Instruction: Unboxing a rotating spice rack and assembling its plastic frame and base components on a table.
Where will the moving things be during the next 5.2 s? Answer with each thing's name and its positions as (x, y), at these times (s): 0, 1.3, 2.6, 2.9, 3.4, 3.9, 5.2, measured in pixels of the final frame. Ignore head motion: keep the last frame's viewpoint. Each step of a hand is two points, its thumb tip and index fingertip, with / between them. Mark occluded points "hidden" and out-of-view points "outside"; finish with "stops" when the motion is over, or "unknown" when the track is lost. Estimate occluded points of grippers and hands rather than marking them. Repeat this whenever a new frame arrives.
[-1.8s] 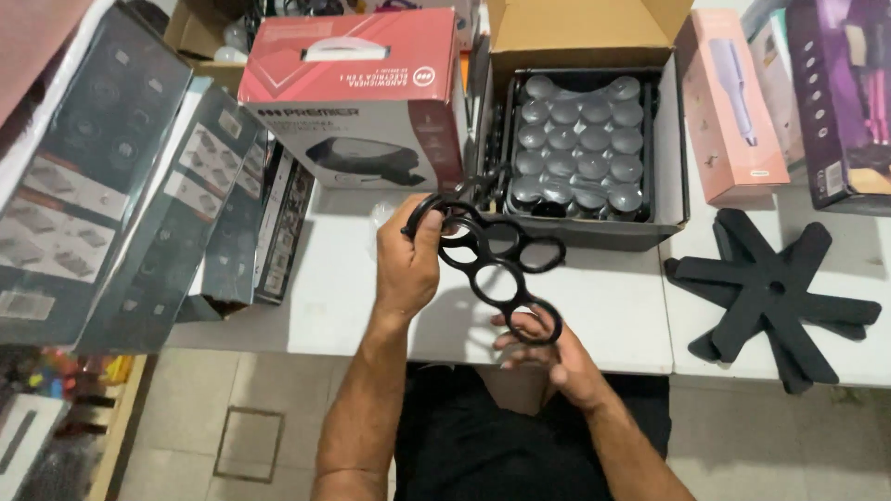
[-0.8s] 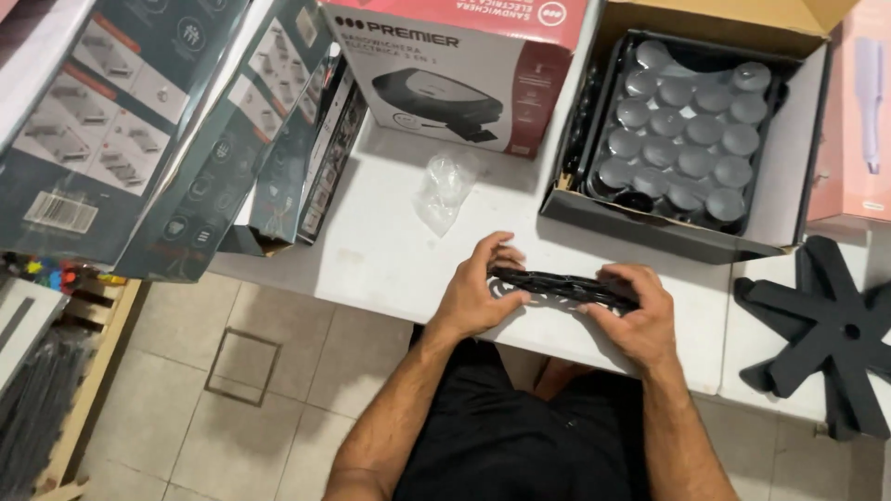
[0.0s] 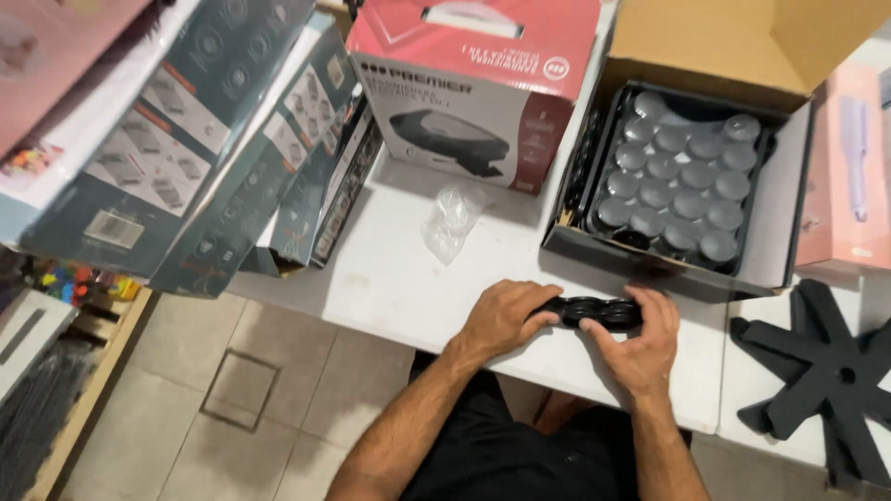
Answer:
stack of black three-ring jar holders: (588, 310) (574, 316) (577, 308) (578, 307) (579, 306) (580, 307) (445, 231)
left hand: (559, 318)/(561, 290) (550, 320)/(553, 304) (548, 309)/(554, 293) (549, 308)/(554, 293) (552, 306)/(554, 290) (551, 308)/(553, 291) (425, 250)/(419, 240)
right hand: (583, 321)/(626, 291) (591, 330)/(609, 307) (588, 320)/(603, 298) (590, 320)/(604, 298) (591, 318)/(606, 297) (591, 321)/(608, 298) (586, 323)/(621, 293)

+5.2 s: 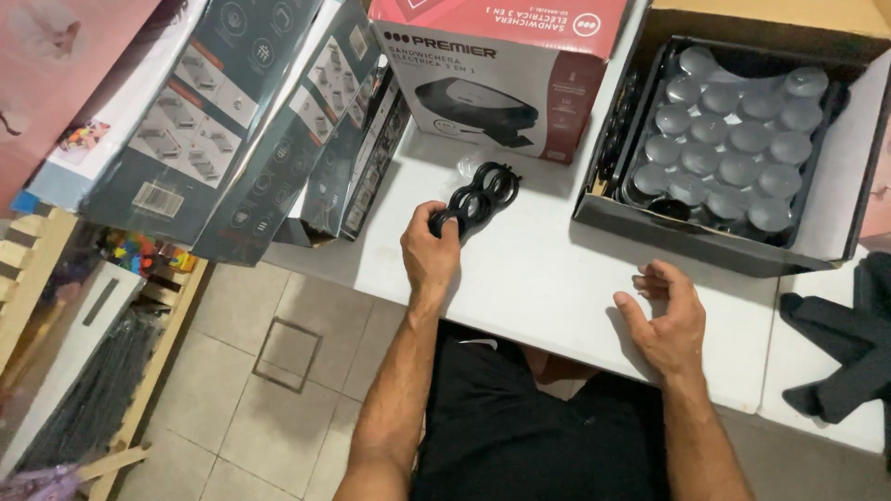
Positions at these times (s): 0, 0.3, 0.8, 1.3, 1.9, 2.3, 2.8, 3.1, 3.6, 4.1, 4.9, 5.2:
stack of black three-ring jar holders: (472, 203) (492, 245) (519, 238) (512, 241) (508, 248) (506, 247) (489, 228) stops
left hand: (452, 223)/(446, 213) (462, 256)/(459, 256) (525, 291)/(493, 230) (518, 285)/(496, 261) (515, 300)/(492, 270) (508, 292)/(490, 268) (495, 259)/(467, 224) (513, 270)/(494, 239) (521, 277)/(513, 257) (513, 280)/(506, 262) (509, 283)/(501, 263) (507, 276)/(501, 262)
right hand: (615, 295)/(654, 265) (614, 297)/(648, 269) (610, 297)/(627, 284) (612, 294)/(626, 287) (613, 293)/(625, 286) (613, 292)/(627, 286) (613, 292)/(626, 285) (613, 291)/(626, 284) (827, 115)/(837, 105) (757, 66)/(770, 48) (789, 42)/(797, 32) (837, 79)/(859, 85)

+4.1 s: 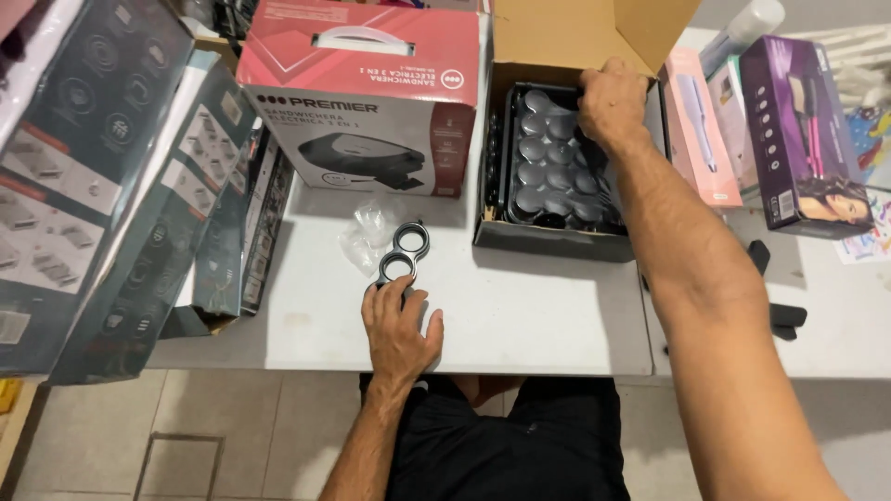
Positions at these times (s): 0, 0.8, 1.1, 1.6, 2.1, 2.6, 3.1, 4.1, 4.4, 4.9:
stack of black three-ring jar holders: (397, 267) (397, 267) (397, 267) (397, 267) (397, 267) (397, 267) (359, 254) (372, 254) stops
black plastic rod: hidden hidden (660, 46) (462, 292) (359, 265) (308, 257) stops
left hand: (436, 310)/(425, 294) (433, 314)/(421, 297) (430, 308)/(421, 296) (455, 330)/(435, 286) (354, 314)/(337, 280) (316, 296)/(302, 272) (368, 292)/(347, 267) (566, 99)/(570, 92) (592, 65)/(602, 57) (568, 89)/(635, 24)
right hand: (581, 98)/(586, 84) (597, 79)/(601, 71) (638, 103)/(652, 107) (454, 329)/(456, 310) (425, 302)/(438, 254) (385, 290)/(380, 248) (387, 287)/(385, 261) (599, 321)/(602, 320) (602, 324)/(606, 327) (604, 322)/(608, 331)

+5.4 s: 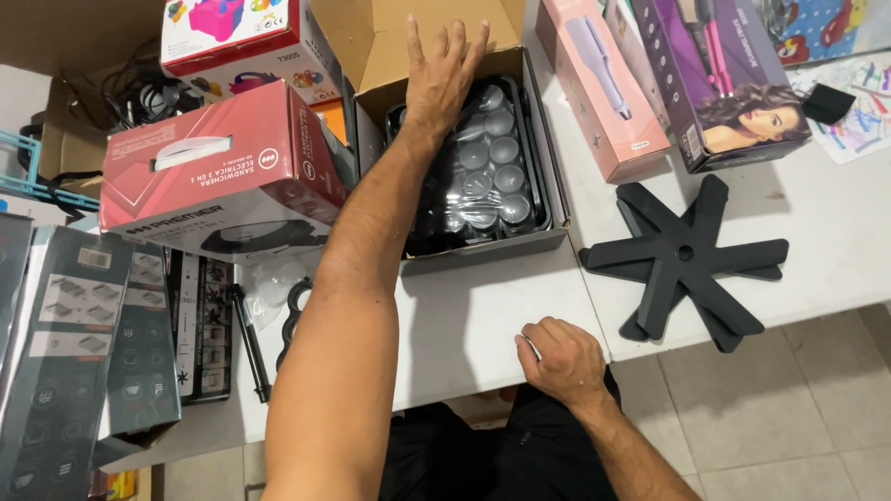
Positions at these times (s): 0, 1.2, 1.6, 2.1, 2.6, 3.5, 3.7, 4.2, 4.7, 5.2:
black U-shaped plastic frame: (471, 84) (471, 84) (471, 84) (471, 84) (456, 88) (458, 90) (453, 92) stops
left hand: (458, 75)/(486, 24) (447, 140)/(418, 99) (445, 194)/(409, 164) (420, 192)/(372, 152) (417, 198)/(397, 157) (420, 210)/(409, 166) (415, 221)/(400, 168) (407, 212)/(391, 160) (387, 197)/(386, 175) (388, 189)/(379, 152)
right hand: (525, 333)/(529, 339) (524, 333)/(526, 323) (482, 172)/(508, 130) (465, 179)/(506, 133) (514, 180)/(513, 144) (534, 210)/(511, 157) (533, 209)/(520, 162) (532, 211)/(523, 157) (533, 172)/(533, 162) (512, 171)/(523, 146)

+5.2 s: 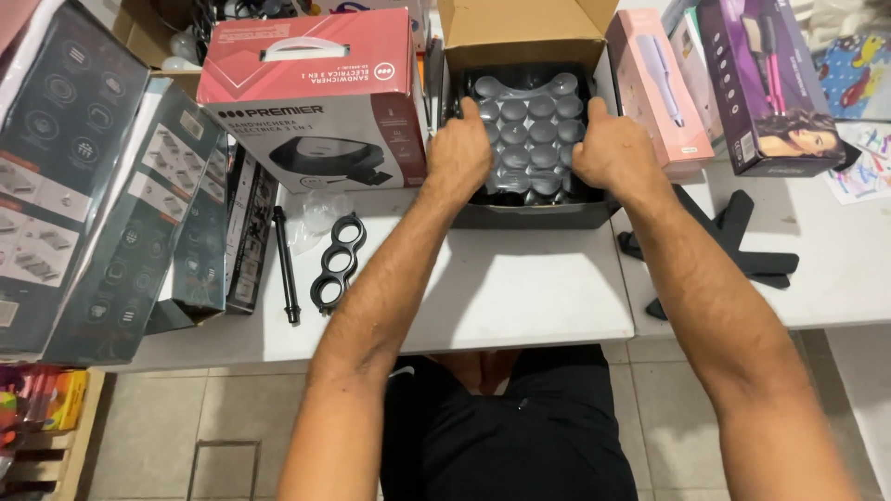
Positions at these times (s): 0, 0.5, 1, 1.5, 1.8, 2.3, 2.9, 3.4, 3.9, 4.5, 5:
black U-shaped plastic frame: (529, 71) (527, 65) (528, 123) (496, 227) (510, 210) (513, 165) (507, 181) stops
open black cardboard box with spice jars: (529, 141) (529, 141) (529, 141) (529, 141) (529, 141) (530, 89) stops
left hand: (465, 141)/(462, 107) (466, 147)/(454, 106) (467, 275)/(432, 215) (444, 288)/(443, 268) (455, 265)/(446, 240) (460, 220)/(446, 205) (458, 226)/(439, 212) (427, 231)/(434, 219) (427, 233)/(435, 226) stops
right hand: (588, 144)/(599, 126) (612, 145)/(588, 103) (597, 296)/(648, 222) (558, 326)/(569, 288) (570, 300)/(580, 267) (577, 243)/(586, 219) (563, 247)/(579, 222) (595, 90)/(595, 66) (559, 111)/(573, 118) (570, 117)/(585, 124) (568, 105)/(571, 105)

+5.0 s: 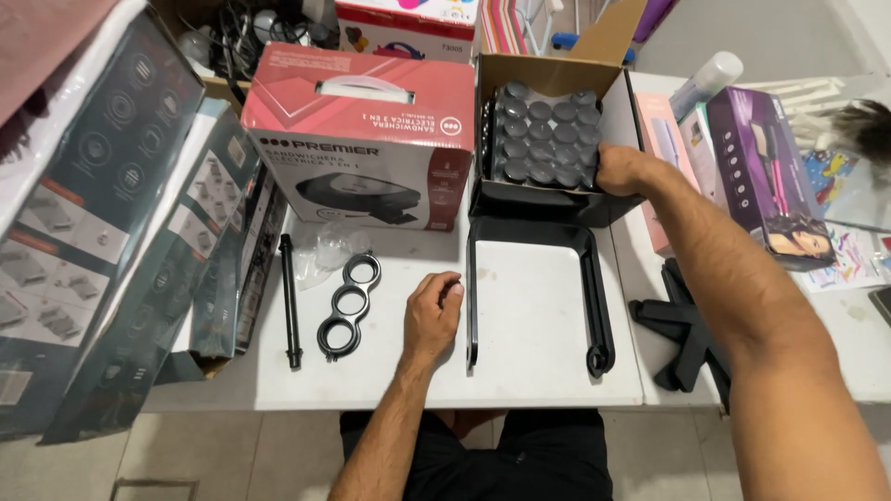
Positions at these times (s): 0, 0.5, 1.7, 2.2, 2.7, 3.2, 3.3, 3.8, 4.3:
black U-shaped plastic frame: hidden hidden (557, 197) (573, 187) (640, 206) (444, 377) (441, 396) (448, 408) (504, 433)
small round black cap: hidden hidden hidden hidden (612, 298) (612, 298) (533, 322) (579, 329) (638, 279)
left hand: (457, 283)/(460, 277) (459, 285)/(462, 278) (559, 157)/(502, 147) (550, 161)/(509, 133) (574, 214)/(546, 141) (377, 375)/(339, 327) (363, 387)/(329, 337) (367, 399)/(341, 345) (428, 398)/(416, 348)
right hand: (599, 172)/(597, 170) (605, 191)/(609, 169) (582, 187)/(603, 161) (597, 165)/(638, 121) (703, 224)/(759, 165) (527, 387)/(535, 334) (500, 377)/(499, 332) (573, 340)/(566, 339) (650, 307)/(665, 287)

